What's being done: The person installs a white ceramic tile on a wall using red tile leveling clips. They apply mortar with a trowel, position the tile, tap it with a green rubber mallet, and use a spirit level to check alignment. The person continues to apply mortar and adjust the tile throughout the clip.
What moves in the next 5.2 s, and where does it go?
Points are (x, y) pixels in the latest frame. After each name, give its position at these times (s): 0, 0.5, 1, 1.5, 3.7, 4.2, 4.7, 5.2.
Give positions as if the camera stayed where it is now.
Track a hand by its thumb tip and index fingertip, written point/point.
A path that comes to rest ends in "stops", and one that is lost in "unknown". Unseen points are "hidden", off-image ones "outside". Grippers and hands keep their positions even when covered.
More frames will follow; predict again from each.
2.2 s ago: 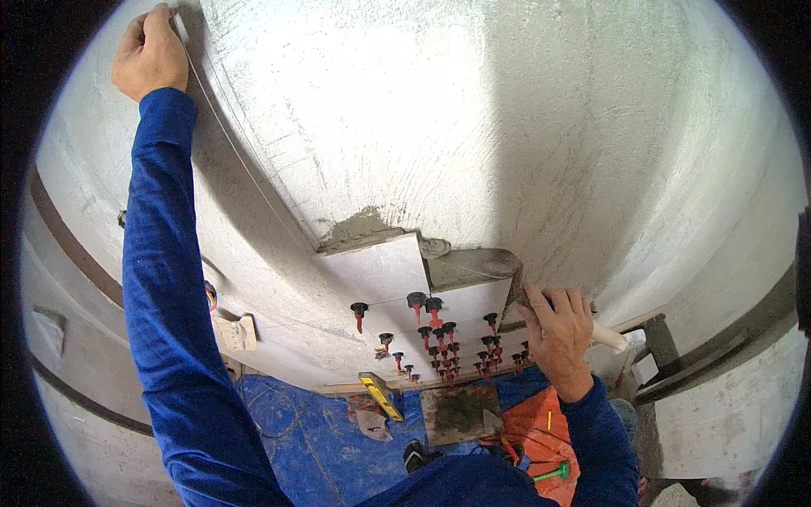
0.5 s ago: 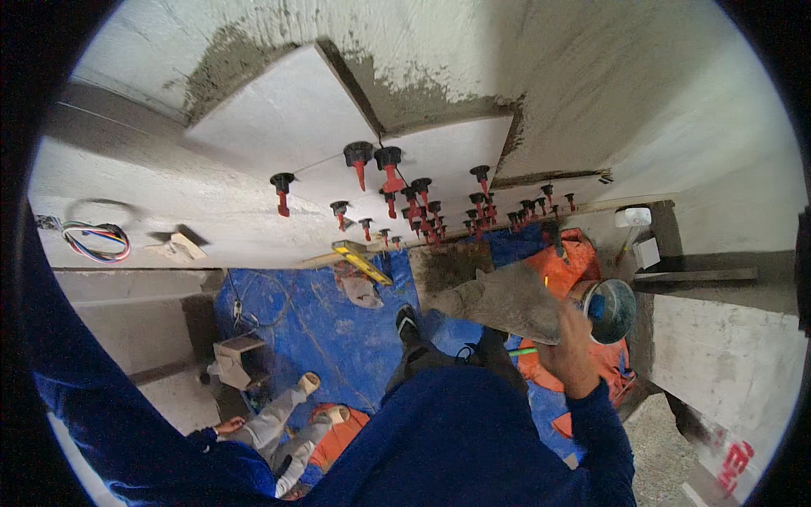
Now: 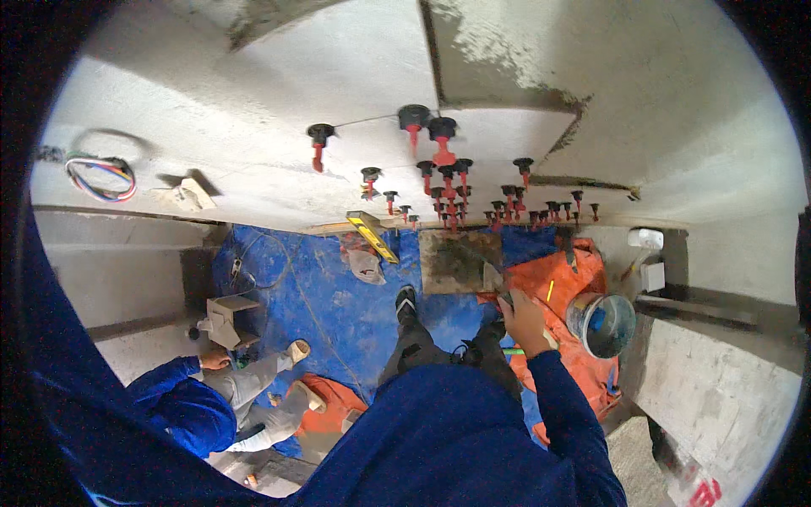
large pointed trowel with blue and white handle: (494, 281) (579, 174) (578, 128) (577, 90) (597, 8) (550, 71) (550, 88) (564, 61)
right hand: (502, 302)/(510, 295) (567, 247)/(589, 221) (609, 207)/(609, 165) (613, 173)/(613, 138) (685, 102)/(683, 42) (547, 147)/(571, 119) (556, 180)/(580, 145) (571, 150)/(597, 119)

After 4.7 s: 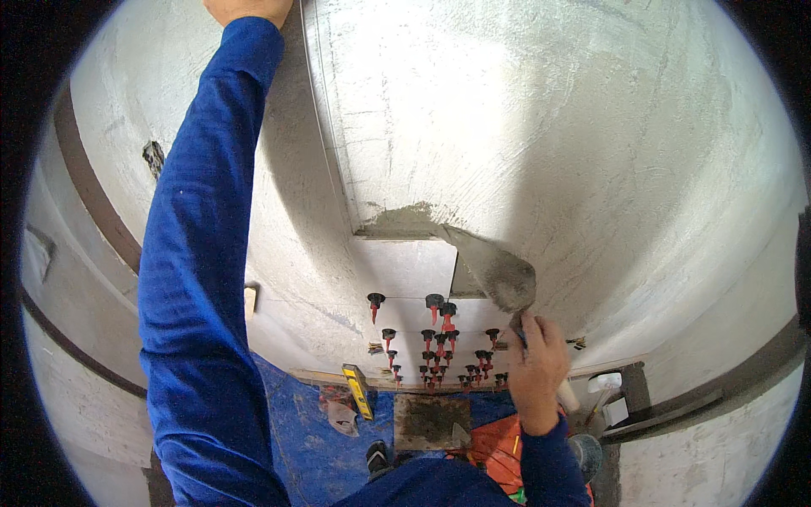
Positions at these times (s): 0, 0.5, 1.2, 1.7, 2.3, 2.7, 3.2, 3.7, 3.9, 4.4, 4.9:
large pointed trowel with blue and white handle: (511, 284) (519, 268) (524, 252) (527, 276) (457, 299) (458, 327) (499, 316) (501, 318) (508, 300) (549, 256) (538, 222)
thin white guide string: (322, 127) (326, 120) (331, 132) (318, 126) (278, 120) (272, 121) (297, 114) (320, 122) (323, 126) (332, 133) (331, 134)
right hand: (513, 335)/(525, 314) (520, 317)/(534, 298) (539, 301)/(548, 277) (527, 331)/(532, 318) (501, 323)/(485, 342) (499, 339)/(492, 364) (515, 359)/(512, 354) (522, 338)/(526, 356) (539, 317)/(541, 342) (571, 318)/(574, 291) (570, 287)/(569, 258)

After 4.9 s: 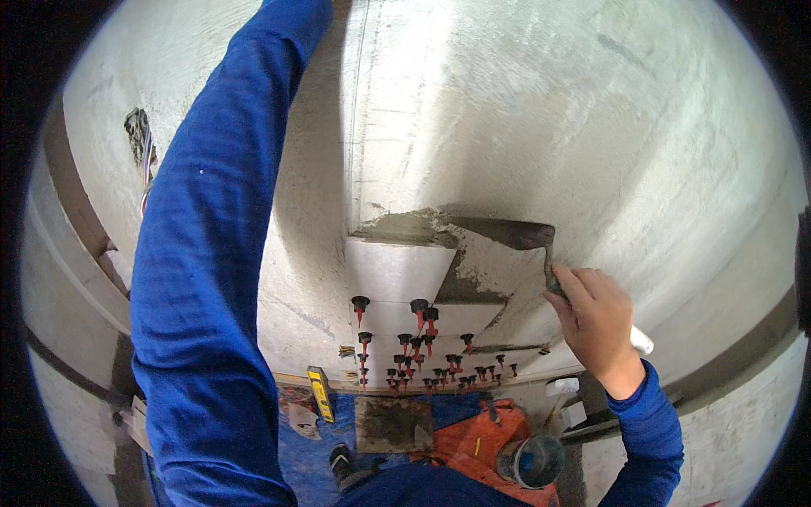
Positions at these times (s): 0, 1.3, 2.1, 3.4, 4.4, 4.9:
large pointed trowel with blue and white handle: (532, 236) (536, 271) (464, 326) (466, 427) (384, 442) (382, 432)
thin white guide string: (345, 127) (339, 118) (309, 106) hidden hidden hidden
right hand: (558, 296)/(560, 270) (577, 270)/(576, 258) (502, 336)/(485, 336) (488, 447)/(478, 450) (422, 466)/(426, 462) (412, 464)/(416, 456)

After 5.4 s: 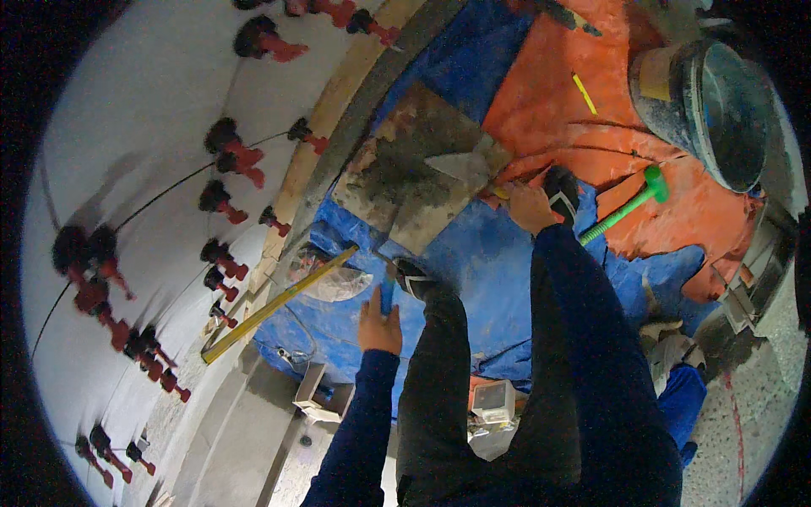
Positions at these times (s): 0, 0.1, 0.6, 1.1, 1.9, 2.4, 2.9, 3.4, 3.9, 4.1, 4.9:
large pointed trowel with blue and white handle: (383, 238) (393, 250) (419, 489) hidden hidden hidden hidden hidden hidden hidden hidden
small pointed trowel with orange handle: (476, 174) (488, 182) (485, 208) stops
left hand: (393, 309)/(377, 287) (408, 324)/(393, 308) outside/(411, 490) unknown
right hand: (507, 206)/(506, 190) (510, 206)/(510, 189) outside/(428, 494) unknown

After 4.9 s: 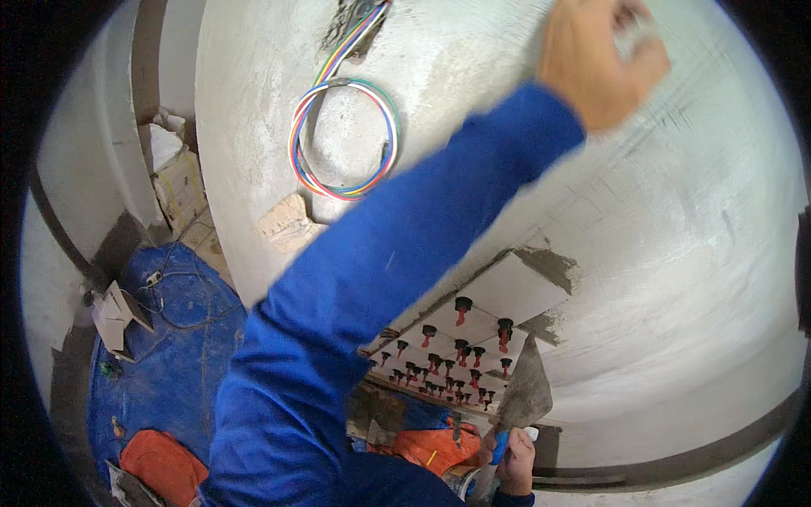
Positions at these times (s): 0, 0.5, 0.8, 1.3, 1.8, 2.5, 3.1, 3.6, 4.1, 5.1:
large pointed trowel with blue and white handle: (523, 399) (507, 402) (485, 391) (425, 428) (401, 456) (349, 440) (345, 428) (372, 438) (430, 382) (460, 322)
left hand: (654, 55)/(633, 23) (311, 411)/(306, 411) (245, 425)/(241, 422) (256, 413)/(254, 415) (229, 397)/(224, 405) (269, 409)/(264, 426) (261, 396)/(260, 416) (281, 405)/(276, 400) (211, 143)/(215, 153) (219, 160)/(237, 140)
right hand: (514, 429)/(495, 426) (495, 434)/(473, 429) (453, 428)/(446, 421) (406, 457)/(410, 452) (387, 477)/(396, 476) (336, 458)/(345, 458) (334, 444)/(341, 443) (352, 447)/(360, 444) (402, 410)/(416, 404) (404, 323)/(404, 321)

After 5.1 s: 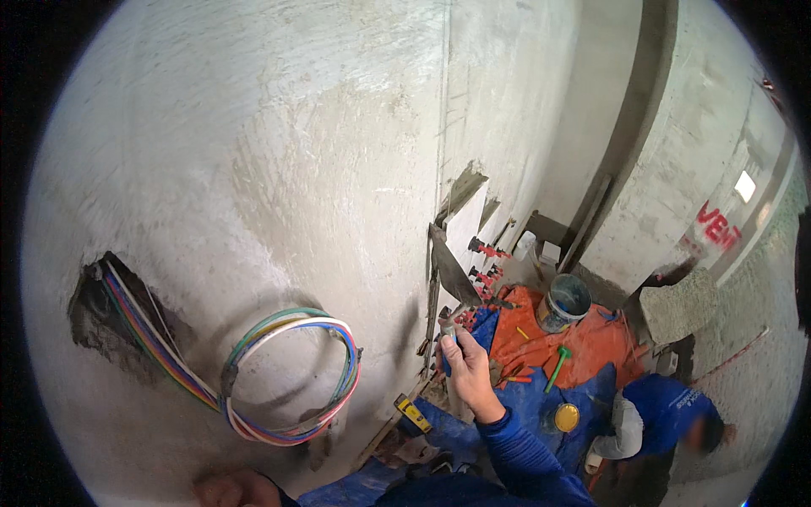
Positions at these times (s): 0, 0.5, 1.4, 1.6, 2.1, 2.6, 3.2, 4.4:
large pointed trowel with blue and white handle: (459, 285) (465, 293) (448, 286) (458, 288) (480, 303) (469, 288) (472, 302) (464, 281)
left hand: outside/(231, 489) outside/(239, 490) outside/(242, 488) outside/(243, 490) outside/(230, 505) outside outside outside
right hand: (447, 340)/(438, 336) (445, 342)/(443, 336) (466, 331)/(446, 338) (465, 336)/(457, 348) (470, 354)/(467, 361) (482, 338)/(477, 356) (475, 358)/(469, 369) (468, 335)/(458, 350)

